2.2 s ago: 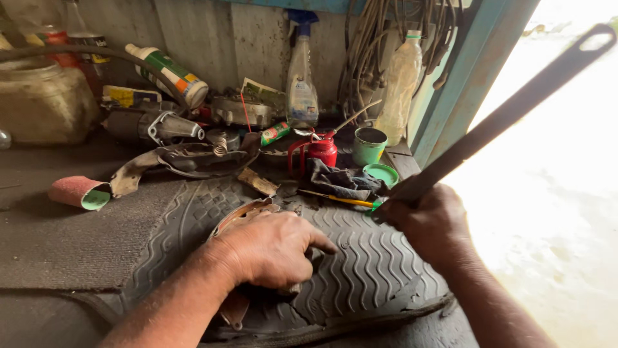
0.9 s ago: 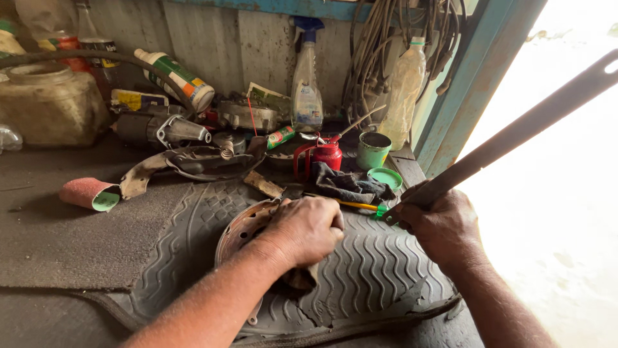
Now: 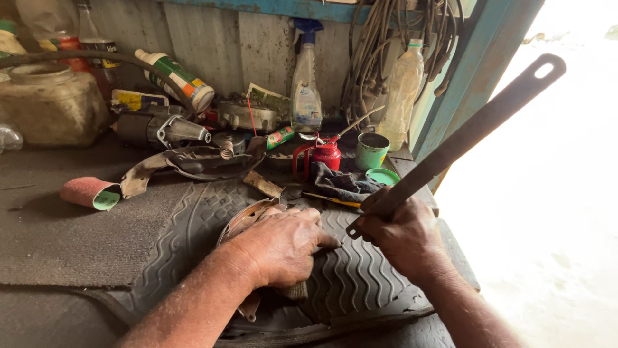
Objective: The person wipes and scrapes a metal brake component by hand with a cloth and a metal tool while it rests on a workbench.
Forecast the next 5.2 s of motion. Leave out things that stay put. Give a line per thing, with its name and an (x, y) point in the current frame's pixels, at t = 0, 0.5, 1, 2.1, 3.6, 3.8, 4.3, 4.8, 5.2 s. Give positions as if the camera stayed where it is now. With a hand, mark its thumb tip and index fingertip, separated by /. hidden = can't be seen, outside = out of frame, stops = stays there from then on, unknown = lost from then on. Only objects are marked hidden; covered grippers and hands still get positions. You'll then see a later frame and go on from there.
long flat metal blade: (456, 147) (426, 143) (423, 144) (464, 161) (449, 162) (445, 158) (436, 168) (446, 162) (422, 153)
left hand: (302, 259)/(336, 246) (312, 262)/(314, 250) (314, 262)/(318, 249) (314, 272)/(322, 256) (311, 261)/(338, 247) (308, 260)/(336, 252) (311, 255)/(337, 241) (311, 258)/(340, 243) (311, 260)/(331, 254)
right hand: (361, 221)/(367, 220) (352, 226)/(356, 219) (356, 225)/(359, 221) (365, 228)/(364, 222) (363, 232)/(362, 229) (361, 234)/(363, 229) (361, 229)/(358, 229) stops

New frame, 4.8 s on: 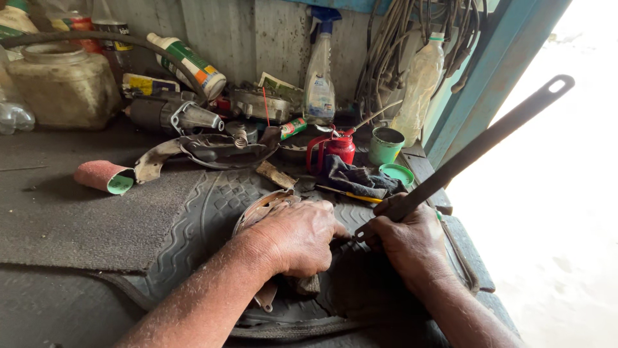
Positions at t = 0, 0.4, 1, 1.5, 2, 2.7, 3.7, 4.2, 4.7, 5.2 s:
long flat metal blade: (464, 159) (439, 148) (445, 150) (511, 152) (495, 141) (445, 157) (462, 155) (447, 157) (432, 159) (407, 147)
rusty round metal brake plate: (258, 215) (258, 217) (260, 213) (257, 213) (255, 222) (256, 212) (260, 287) (247, 218) (255, 212) (254, 217)
left hand: (321, 250)/(351, 236) (322, 252)/(341, 247) (323, 252)/(345, 239) (327, 249)/(347, 233) (351, 232)/(345, 228) (312, 263)/(331, 250) (323, 239)/(325, 235) (338, 238)/(337, 232) (324, 236)/(329, 233) (319, 232)/(324, 231)
right hand: (372, 222)/(370, 220) (368, 222)/(369, 221) (365, 226)/(369, 220) (400, 209)/(399, 208) (388, 212)/(391, 208) (359, 216)/(360, 218) (397, 212)/(396, 204) (404, 221)/(403, 212) (381, 204)/(390, 212) (342, 213)/(356, 212)

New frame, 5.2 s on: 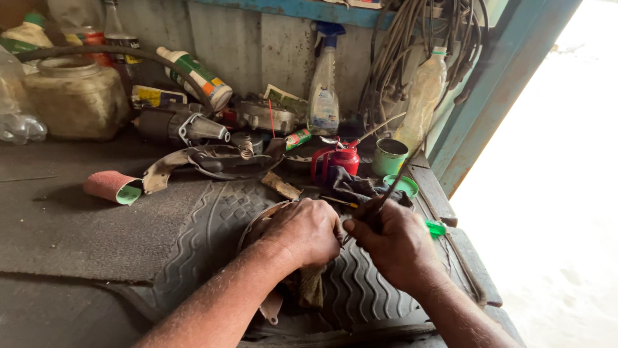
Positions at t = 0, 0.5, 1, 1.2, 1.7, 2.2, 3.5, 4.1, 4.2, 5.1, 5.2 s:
long flat metal blade: (410, 157) (398, 151) (375, 147) (367, 147) (364, 148) (366, 144) (496, 190) (484, 200) (460, 217) (419, 193) (400, 192)
dirty brown rag: (308, 286) (306, 287) (307, 286) (304, 287) (306, 284) (307, 285) (299, 267) (302, 268) (300, 269) (291, 266) (291, 266)
rusty round metal brake plate: (260, 226) (257, 227) (256, 228) (253, 228) (254, 225) (256, 226) (255, 284) stops
left hand: (323, 241)/(328, 240) (325, 237)/(331, 238) (329, 237)/(330, 237) (328, 237)/(330, 235) (329, 235)/(327, 235) (328, 235)/(329, 235) (337, 200)/(336, 210) (330, 199)/(331, 207) (329, 199)/(330, 206) (300, 175)/(291, 193) (307, 175)/(299, 193)
right hand: (346, 222)/(360, 221) (346, 223)/(357, 223) (338, 224)/(352, 221) (339, 224)/(348, 219) (338, 224)/(349, 219) (340, 224)/(348, 217) (375, 217)/(379, 205) (376, 203)/(386, 202) (364, 211)/(375, 210) (414, 226)/(409, 220) (407, 234)/(405, 228)

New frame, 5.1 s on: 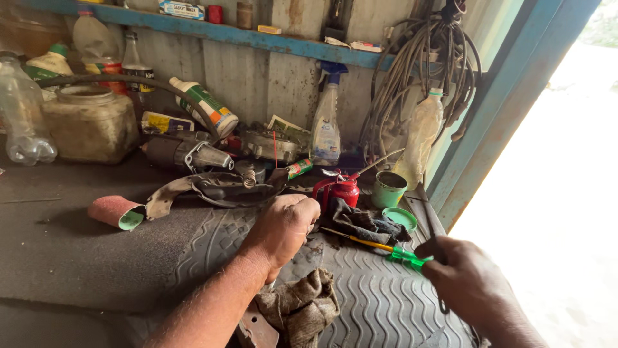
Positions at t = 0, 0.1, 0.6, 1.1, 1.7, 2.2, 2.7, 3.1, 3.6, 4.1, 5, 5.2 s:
long flat metal blade: (433, 237) (413, 235) (387, 222) stops
dirty brown rag: (301, 304) (301, 304) (301, 304) (310, 311) (334, 252) (354, 265) (354, 272) (339, 270) (346, 256) (336, 267) (329, 274) (313, 261)
left hand: (312, 209)/(303, 227) (320, 210)/(311, 227) (354, 245)/(350, 258) (319, 289)/(321, 273) (335, 200)/(344, 211) (331, 214)/(332, 213) (342, 209)/(351, 212) (342, 214)/(349, 214) (323, 209)/(329, 204) (330, 221)/(343, 214) (331, 220)/(340, 215) (326, 215)/(332, 209)
right hand: (424, 264)/(419, 258) (417, 273)/(415, 266) (355, 261)/(360, 247) (361, 245)/(355, 258) (368, 246)/(361, 254) (396, 233)/(383, 237) (386, 241)/(384, 242) (359, 261)/(360, 254) (387, 239)/(383, 239) (365, 252)/(362, 255) (366, 253)/(365, 252) (332, 279)/(334, 267)

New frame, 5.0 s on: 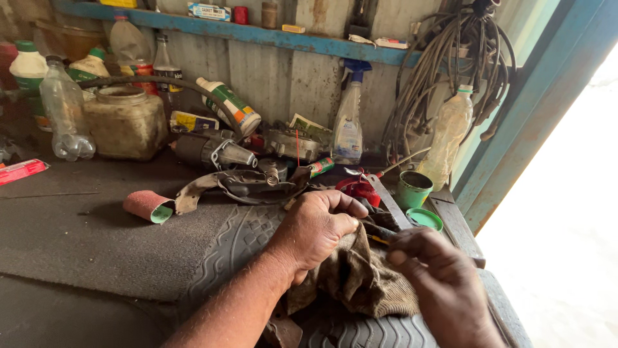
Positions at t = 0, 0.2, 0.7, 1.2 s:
dirty brown rag: (359, 276) (341, 262) (382, 270) (395, 289)
left hand: (357, 221)/(366, 216) (351, 215)/(358, 210) (367, 227)/(363, 240) (391, 271)/(368, 281)
right hand: (392, 256)/(392, 255) (357, 281)/(358, 269) (426, 242)/(416, 242) (433, 237)/(432, 241)

